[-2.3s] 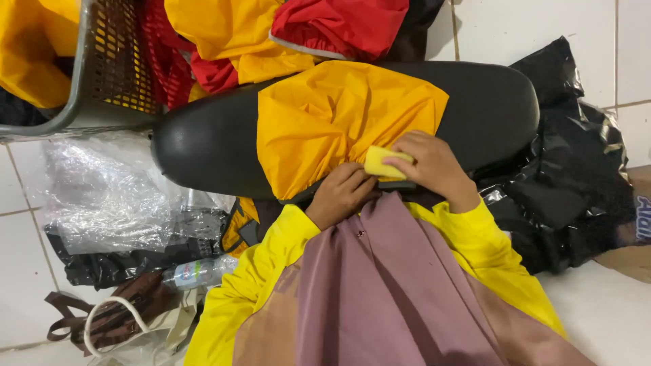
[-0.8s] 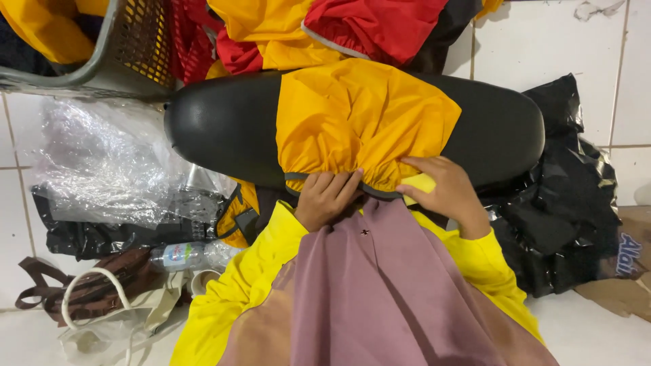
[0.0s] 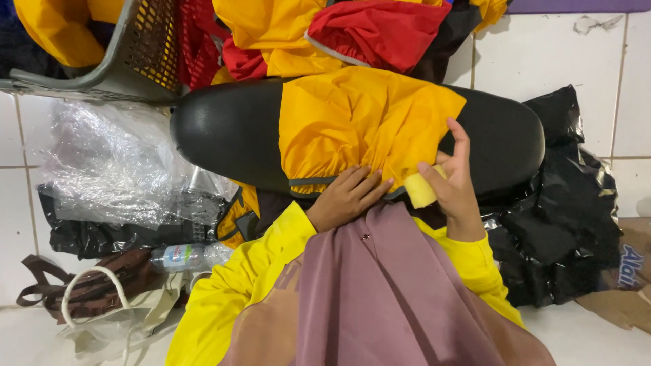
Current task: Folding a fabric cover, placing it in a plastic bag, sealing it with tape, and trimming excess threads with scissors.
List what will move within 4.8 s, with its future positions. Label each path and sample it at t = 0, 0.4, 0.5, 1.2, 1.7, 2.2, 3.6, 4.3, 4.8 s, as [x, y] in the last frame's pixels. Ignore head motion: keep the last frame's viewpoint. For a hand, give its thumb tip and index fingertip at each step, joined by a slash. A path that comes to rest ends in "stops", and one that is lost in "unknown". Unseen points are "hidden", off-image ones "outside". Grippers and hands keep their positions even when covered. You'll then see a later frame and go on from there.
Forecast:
yellow-orange fabric cover with gray trim: [364, 127] [343, 125] [341, 123] [343, 125] [340, 126] [336, 150] [336, 158] [351, 133] [365, 125]
yellow sponge: [423, 188] [356, 163] [351, 163] [373, 144] [368, 117] [391, 189] [404, 99] [342, 125] [322, 130]
left hand: [376, 194]/[391, 183] [375, 195]/[375, 188] [362, 204]/[363, 202] [362, 188]/[366, 167] [368, 183]/[359, 170] [315, 204]/[311, 182] [296, 178]/[279, 147] [312, 165]/[311, 146] [318, 166]/[316, 151]
right hand: [419, 164]/[449, 119] [353, 142]/[367, 109] [350, 142]/[360, 116] [370, 149]/[371, 133] [368, 121]/[378, 109] [369, 202]/[398, 178] [369, 120]/[395, 98] [349, 128]/[335, 115] [320, 137]/[310, 122]

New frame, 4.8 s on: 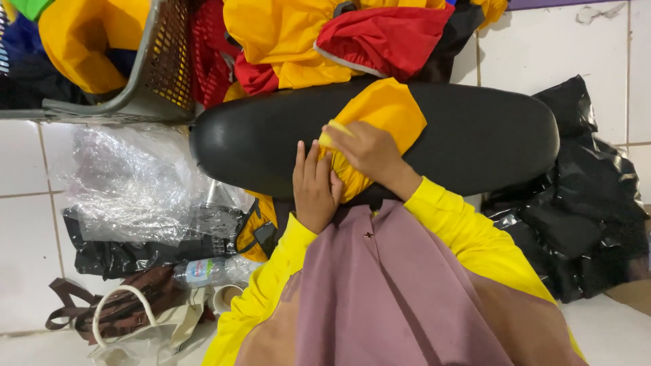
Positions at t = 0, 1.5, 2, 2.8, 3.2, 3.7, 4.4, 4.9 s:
yellow-orange fabric cover with gray trim: [376, 127] [372, 124] [376, 125] [374, 118] [376, 113] [373, 126] [388, 135] [392, 147]
yellow sponge: [335, 135] hidden [436, 140] [359, 127] [330, 149] [413, 74] [420, 201] [420, 200]
left hand: [333, 170]/[330, 156] [392, 224]/[407, 217] [390, 195]/[399, 180] [382, 186]/[392, 175] [382, 183]/[390, 175] [375, 190]/[392, 178] [392, 204]/[415, 194] [374, 185]/[368, 164]
right hand: [333, 142]/[322, 128] [384, 136]/[397, 117] [433, 133]/[442, 117] [351, 133]/[352, 127] [327, 154]/[326, 144] [405, 65]/[410, 51] [401, 228]/[385, 170] [414, 180]/[418, 198]

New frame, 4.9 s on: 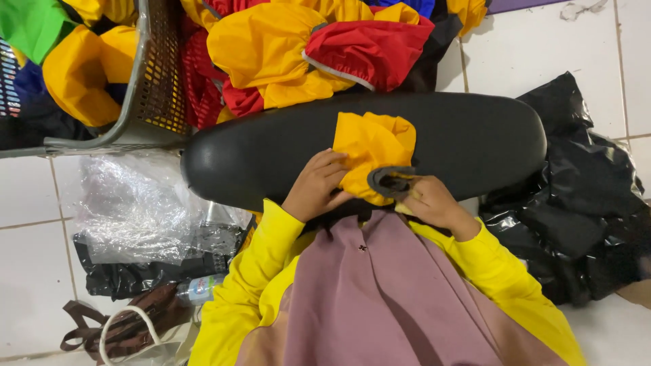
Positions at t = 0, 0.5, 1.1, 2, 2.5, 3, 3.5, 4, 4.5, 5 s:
yellow-orange fabric cover with gray trim: [374, 156] [363, 165] [370, 167] [346, 151] [353, 145] [347, 154] [329, 166] [342, 167] [326, 175] [327, 177]
yellow sponge: [406, 206] [406, 197] [462, 183] [336, 137] [347, 166] [400, 190] stops
left hand: [359, 195]/[352, 174] [393, 204]/[398, 160] [379, 192]/[378, 142] [328, 146]/[333, 141] [324, 152]/[329, 148] [315, 160]/[319, 154] [292, 165]/[313, 172] [149, 216]/[134, 215] [194, 214]/[177, 214] [126, 192]/[132, 199]
right hand: [399, 187]/[404, 205] [390, 164]/[391, 191] [479, 155]/[452, 161] [333, 145]/[328, 132] [339, 174]/[336, 162] [404, 173]/[402, 140] [338, 144]/[328, 132] [339, 148]/[334, 139] [319, 154]/[321, 154] [319, 154]/[321, 154]

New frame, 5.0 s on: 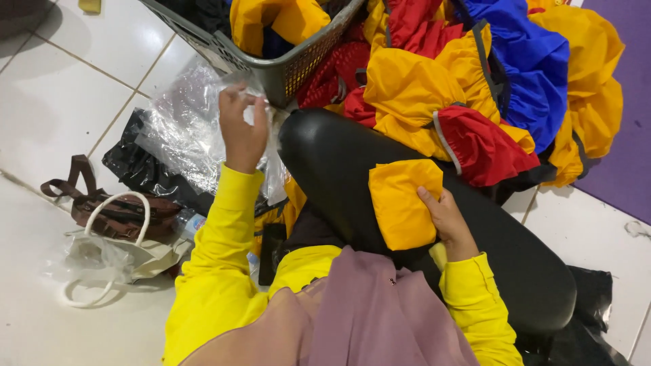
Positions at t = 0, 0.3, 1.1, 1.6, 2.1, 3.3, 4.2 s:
yellow-orange fabric cover with gray trim: [404, 202] [419, 211] [483, 162] [520, 148] [527, 152] [448, 195] [445, 216]
clear plastic bag: [242, 102] [351, 119] [404, 199] [421, 196] [447, 202] [400, 196] [397, 194]
left hand: [260, 99]/[259, 107] [389, 185]/[384, 180] [399, 177]/[404, 167] [411, 157]/[418, 159] [466, 166]/[464, 172] [453, 141]/[451, 121] [436, 254]/[469, 218]
right hand: [415, 181]/[410, 183] [433, 194]/[430, 193] [509, 162]/[500, 149] [531, 165]/[533, 146] [556, 169]/[553, 142] [468, 198]/[472, 169] [466, 222]/[463, 207]

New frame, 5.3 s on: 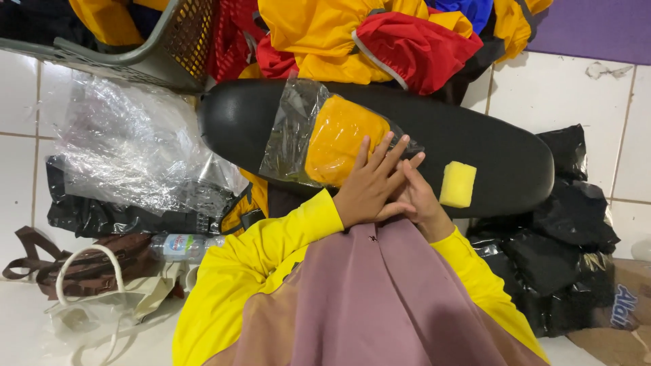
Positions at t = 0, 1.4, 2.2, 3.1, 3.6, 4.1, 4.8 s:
yellow-orange fabric cover with gray trim: [344, 140] [315, 129] [321, 135] [335, 139] [371, 140] [377, 150] [358, 130]
clear plastic bag: [331, 139] [335, 147] [346, 154] [367, 164] [410, 127] [418, 167] [365, 156]
left hand: [418, 215]/[426, 156] [372, 171]/[362, 124] [358, 153]/[353, 123] [354, 181]/[363, 181] [355, 121]/[363, 109] [368, 157]/[381, 149] [330, 181]/[341, 176]
right hand: [405, 156]/[376, 144] [397, 161]/[376, 141] [394, 205]/[401, 164] [452, 172]/[450, 149] [446, 128]/[448, 115] [434, 143]/[436, 107] [418, 188]/[419, 185]

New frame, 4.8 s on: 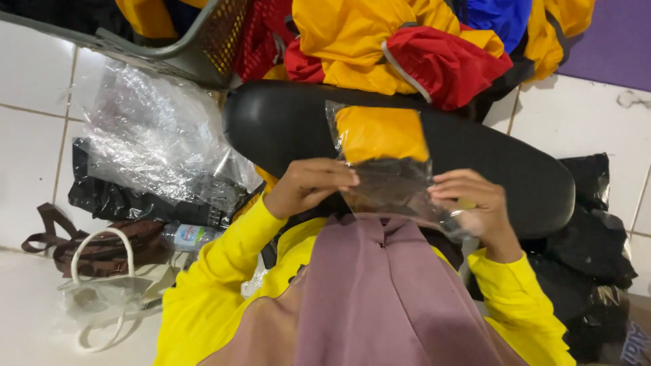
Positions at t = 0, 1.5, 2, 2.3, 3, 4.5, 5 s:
yellow-orange fabric cover with gray trim: [380, 136] [364, 171] [364, 164] [366, 170] [367, 166] [368, 170] [389, 154]
clear plastic bag: [384, 163] [364, 183] [366, 184] [366, 168] [370, 157] [370, 159] [382, 166]
left hand: [348, 184]/[360, 181] [314, 209]/[329, 176] [342, 198]/[354, 190] [342, 168]/[349, 173] [387, 175]/[392, 149] [356, 176]/[323, 114] [362, 169]/[359, 168]
right hand: [435, 199]/[435, 197] [389, 207]/[393, 200] [412, 215]/[401, 185] [402, 167]/[411, 169] [391, 156]/[404, 153] [380, 168]/[426, 131] [396, 176]/[397, 172]

